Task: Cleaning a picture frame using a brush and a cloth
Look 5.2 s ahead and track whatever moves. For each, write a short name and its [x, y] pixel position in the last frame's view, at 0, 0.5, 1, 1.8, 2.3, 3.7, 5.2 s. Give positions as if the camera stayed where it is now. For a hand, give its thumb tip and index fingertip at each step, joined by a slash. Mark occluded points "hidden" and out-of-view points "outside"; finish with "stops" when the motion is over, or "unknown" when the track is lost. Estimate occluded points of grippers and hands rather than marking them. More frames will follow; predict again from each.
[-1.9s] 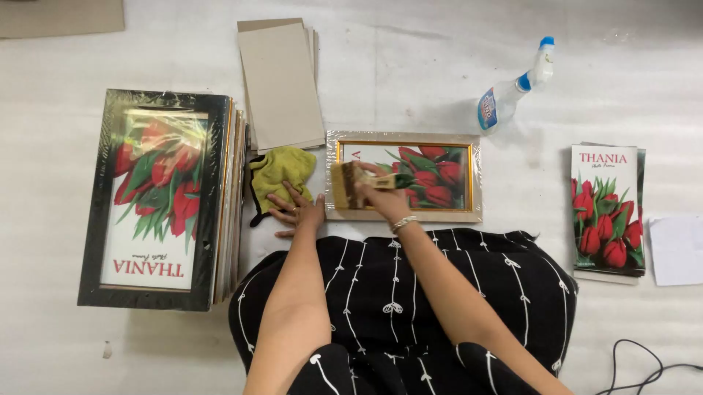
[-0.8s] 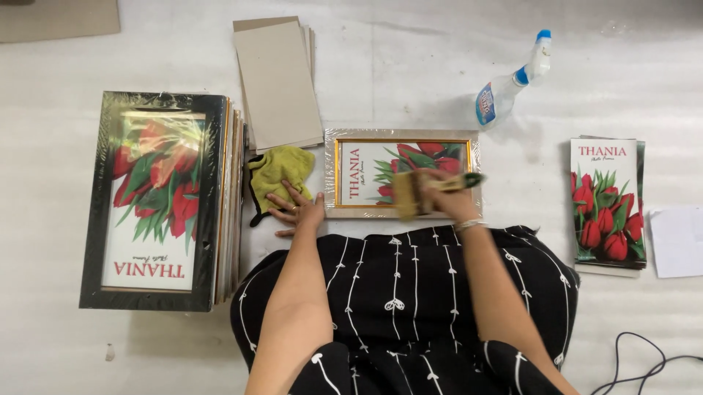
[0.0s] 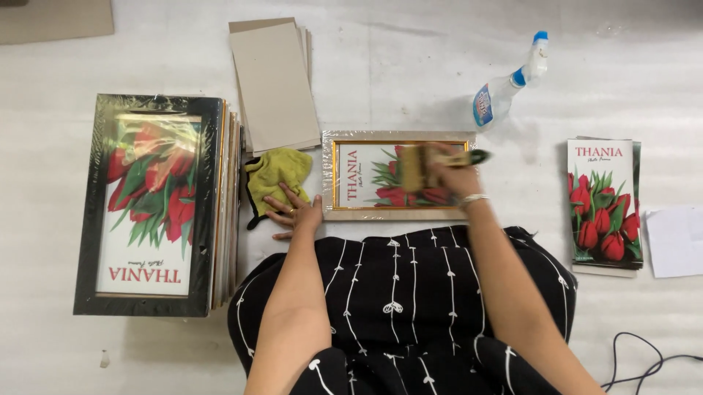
wooden paintbrush with green tip: [434, 163] [359, 147] [503, 150] [430, 169] [438, 121] [363, 194] [464, 145]
right hand: [420, 165]/[436, 150] [344, 151]/[351, 128] [490, 150]/[503, 134] [431, 176]/[425, 164] [428, 138]/[433, 122] [361, 201]/[355, 188] [454, 146]/[468, 135]

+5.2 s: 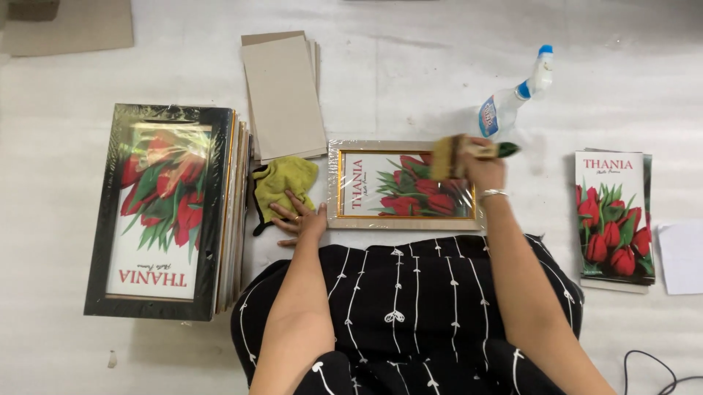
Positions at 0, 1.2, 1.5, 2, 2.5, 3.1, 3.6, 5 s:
wooden paintbrush with green tip: [468, 154] [478, 187] [460, 188] [352, 208] [521, 189] [501, 138] [459, 141] [362, 129]
right hand: [458, 155]/[472, 144] [463, 185]/[473, 171] [448, 197]/[457, 183] [345, 210]/[346, 188] [495, 190]/[499, 176] [477, 152]/[486, 141] [460, 137]/[458, 132] [371, 145]/[373, 134]

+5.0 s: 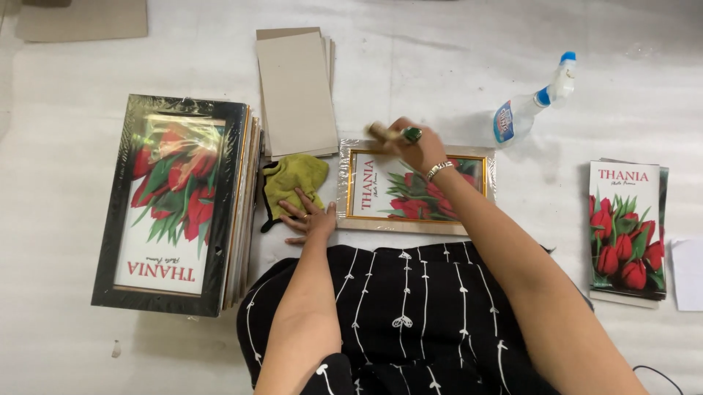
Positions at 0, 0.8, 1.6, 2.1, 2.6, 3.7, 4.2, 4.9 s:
wooden paintbrush with green tip: [390, 135] [369, 149] [559, 184] [543, 206] stops
clear spray bottle with blue nozzle: [531, 106] [531, 106] [531, 106] [531, 106] [529, 165] [506, 144] [523, 108] [525, 114]
yellow-green cloth with black trim: [293, 182] [293, 182] [293, 182] [293, 182] [293, 182] [293, 182] [293, 182] [309, 178]
left hand: [329, 202]/[296, 190] [329, 201]/[296, 189] [331, 201]/[298, 189] [331, 201]/[297, 190] [332, 201]/[298, 190] [332, 201]/[297, 190] [334, 202]/[301, 190] [311, 188]/[300, 178]
right hand: [387, 147]/[389, 136] [360, 151]/[370, 146] [527, 184]/[521, 174] [525, 127]/[549, 116] [536, 138]/[546, 127] [493, 114]/[532, 102] [513, 105]/[556, 96] [416, 195]/[419, 181]

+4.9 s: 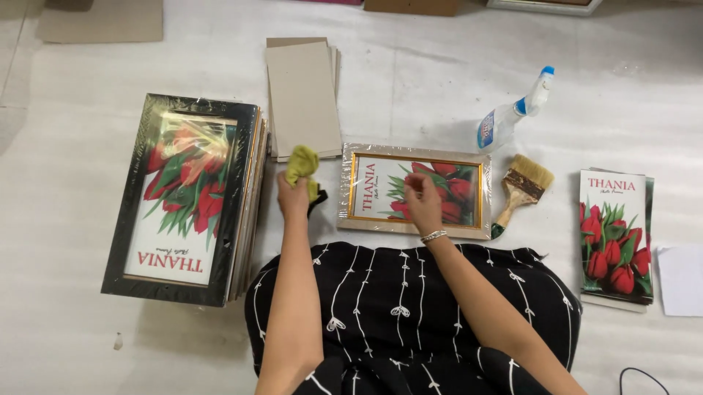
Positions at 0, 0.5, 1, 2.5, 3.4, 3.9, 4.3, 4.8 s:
yellow-green cloth with black trim: [304, 172] [347, 183] [427, 192] [350, 169] [347, 163] [467, 178] [357, 175] [453, 204]
left hand: [306, 180]/[296, 172] [334, 181]/[333, 187] [330, 191]/[305, 181] stops
right hand: [405, 188]/[408, 175] [361, 204]/[357, 182] [433, 210]/[431, 190] [353, 182]/[348, 166] [347, 180]/[340, 165] [457, 192]/[462, 175] [363, 195]/[352, 181] [461, 214]/[450, 208]

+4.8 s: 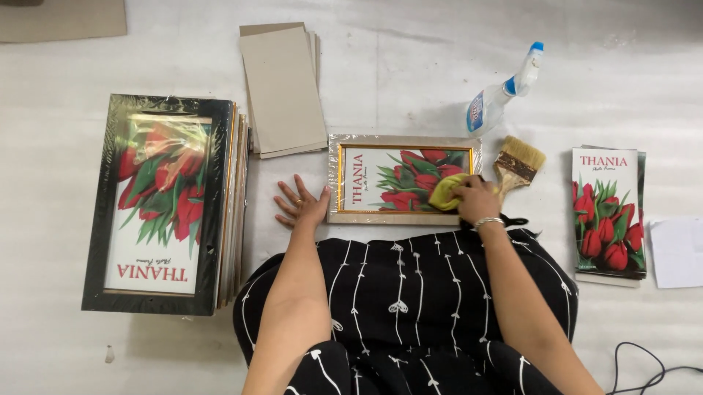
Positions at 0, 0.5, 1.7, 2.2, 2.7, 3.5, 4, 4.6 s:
yellow-green cloth with black trim: [450, 193] [343, 196] [399, 170] [395, 165] [416, 158] [338, 155] [346, 181] [377, 201]
right hand: [459, 202]/[448, 197] [355, 213]/[340, 205] [402, 184]/[398, 171] [387, 179]/[390, 161] [411, 166]/[415, 151] [342, 173]/[329, 155] [357, 188]/[348, 180] [388, 208]/[373, 203]

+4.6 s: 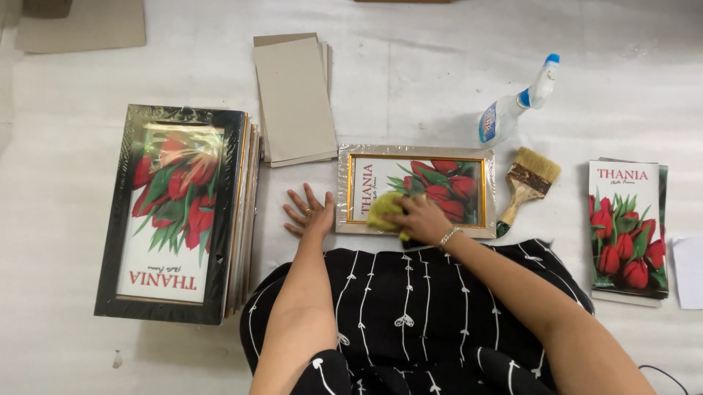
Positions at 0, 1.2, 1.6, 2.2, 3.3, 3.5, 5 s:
yellow-green cloth with black trim: [389, 212] [438, 172] [463, 167] [464, 220] [433, 158] [409, 167] [352, 158]
right hand: [401, 219]/[385, 214] [443, 189]/[432, 174] [466, 178]/[457, 160] [476, 234]/[460, 221] [436, 170]/[428, 152] [413, 185]/[406, 172] [358, 176]/[343, 158]

